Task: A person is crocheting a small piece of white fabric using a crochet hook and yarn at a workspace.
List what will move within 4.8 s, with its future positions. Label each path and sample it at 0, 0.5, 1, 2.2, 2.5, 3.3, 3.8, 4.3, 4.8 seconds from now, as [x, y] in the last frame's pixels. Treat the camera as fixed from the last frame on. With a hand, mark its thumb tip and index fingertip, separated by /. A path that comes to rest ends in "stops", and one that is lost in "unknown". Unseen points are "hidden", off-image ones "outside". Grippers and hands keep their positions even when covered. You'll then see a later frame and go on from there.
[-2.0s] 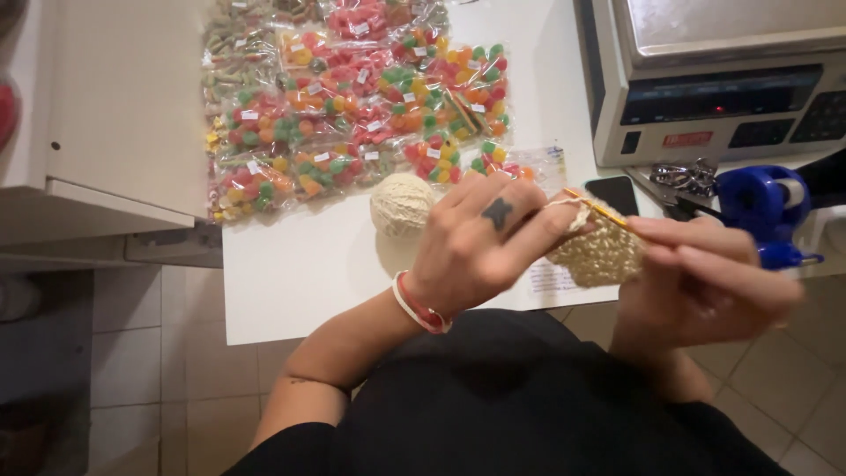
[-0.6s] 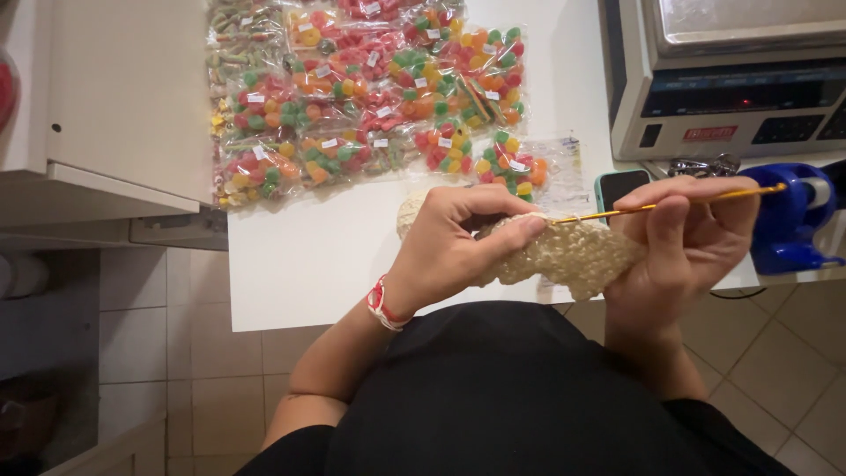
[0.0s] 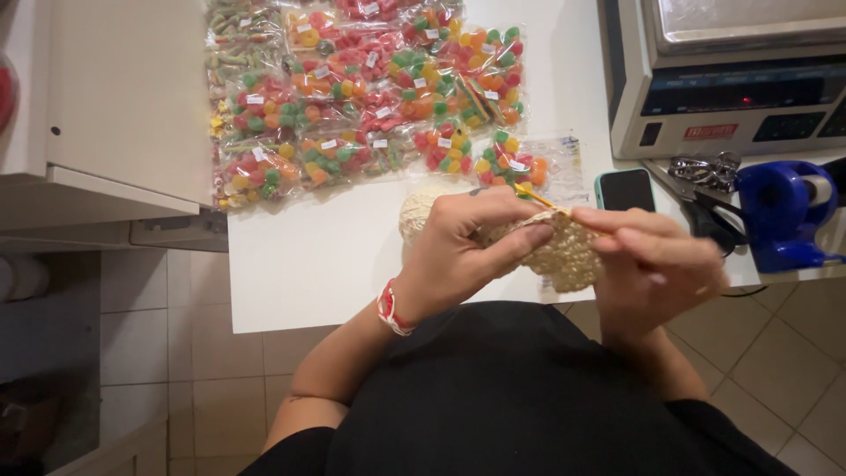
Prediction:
orange crochet hook: [582, 227] [604, 198] [648, 195] [580, 181] [583, 190] [531, 233] [601, 197] [558, 236] [621, 198]
cream crocheted fabric piece: [562, 251] [573, 255] [634, 232] [531, 252] [523, 253] [516, 240] [550, 254] [535, 232] [530, 266]
ball of cream yarn: [424, 216] [424, 216] [321, 210] [302, 248] stops
left hand: [545, 232]/[552, 223] [543, 226]/[564, 196] [614, 183]/[597, 164] [501, 228]/[511, 222] [484, 222]/[495, 224] [507, 224]/[514, 219] [517, 226]/[523, 215] [518, 214]/[526, 196] [523, 239]/[535, 251]
right hand: [603, 224]/[630, 240] [626, 190]/[620, 201] [688, 229]/[721, 239] [605, 168]/[601, 178] [597, 174]/[595, 187] [526, 250]/[539, 248] [625, 187]/[625, 199] [554, 249]/[567, 248] [645, 185]/[633, 190]

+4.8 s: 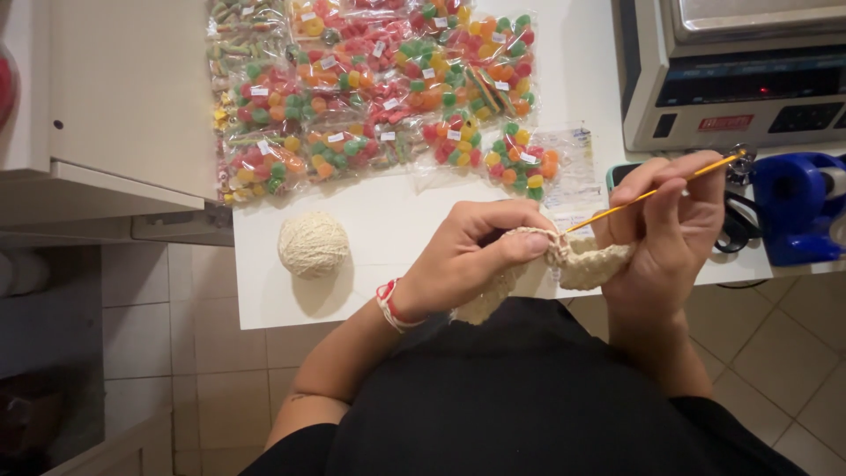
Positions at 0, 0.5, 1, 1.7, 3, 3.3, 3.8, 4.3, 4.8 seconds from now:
orange crochet hook: [648, 194] [613, 185] [605, 195] [630, 193] [587, 176] [610, 182] [617, 222] [589, 240] [626, 212]
cream crocheted fabric piece: [553, 264] [551, 266] [576, 263] [534, 253] [526, 248] [538, 250] [543, 251] [548, 257] [551, 248]
left hand: [547, 238]/[557, 249] [547, 230]/[556, 248] [563, 235]/[572, 231] [523, 193]/[537, 214] [505, 228]/[522, 231] [520, 228]/[532, 232] [524, 229]/[534, 227] [542, 241]/[550, 243] [527, 237]/[540, 228]
right hand: [675, 181]/[660, 186] [634, 164]/[621, 173] [636, 180]/[626, 189] [553, 263]/[546, 245] [543, 189]/[565, 175] [574, 188]/[590, 184] [571, 205]/[609, 214] [559, 234]/[575, 233] [628, 207]/[637, 205]

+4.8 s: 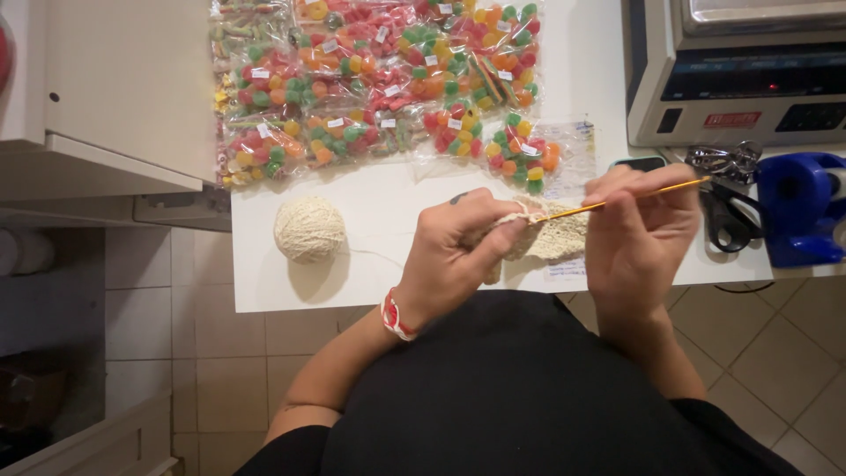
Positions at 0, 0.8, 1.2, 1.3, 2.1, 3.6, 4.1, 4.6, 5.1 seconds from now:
orange crochet hook: [619, 201] [617, 212] [605, 195] [586, 197] [634, 226] [573, 219] [637, 184] [622, 192] [591, 255]
cream crocheted fabric piece: [542, 235] [541, 243] [520, 267] [518, 268] [538, 249] [553, 244] [549, 259] [538, 252] [528, 239]
left hand: [517, 224]/[532, 215] [525, 231]/[539, 217] [531, 241]/[541, 244] [536, 244]/[548, 238] [520, 227]/[527, 219] [547, 230]/[557, 192] [534, 236]/[539, 241] [511, 218]/[518, 218] [500, 207]/[507, 208]
right hand: [620, 195]/[630, 194] [614, 219]/[630, 209] [612, 188]/[613, 188] [593, 186]/[598, 189] [607, 215]/[621, 213] [568, 218]/[604, 229] [657, 170]/[647, 171] [642, 180]/[639, 193] [576, 252]/[604, 258]

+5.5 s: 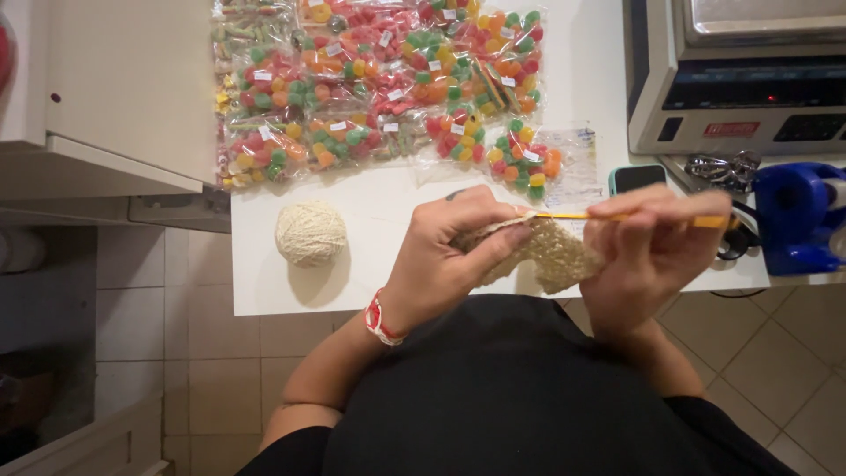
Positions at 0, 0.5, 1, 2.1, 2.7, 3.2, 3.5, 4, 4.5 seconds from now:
orange crochet hook: [624, 218] [623, 213] [616, 205] [620, 193] [585, 254] [642, 195] [635, 177] [658, 191] [654, 166]
cream crocheted fabric piece: [550, 254] [557, 248] [563, 253] [536, 249] [531, 241] [546, 248] [585, 234] [618, 225] [560, 240]
left hand: [523, 233]/[530, 222] [529, 204]/[531, 179] [536, 233]/[551, 210] [523, 229]/[523, 218] [513, 219]/[515, 218] [516, 220]/[528, 213] [560, 180]/[578, 173] [608, 202]/[627, 174] [546, 213]/[558, 220]
right hand: [638, 204]/[652, 217] [641, 202]/[653, 213] [635, 196]/[644, 204] [641, 182]/[635, 190] [564, 253]/[597, 253] [662, 186]/[663, 191] [666, 176]/[656, 188] [683, 192]/[707, 209] [682, 154]/[668, 154]

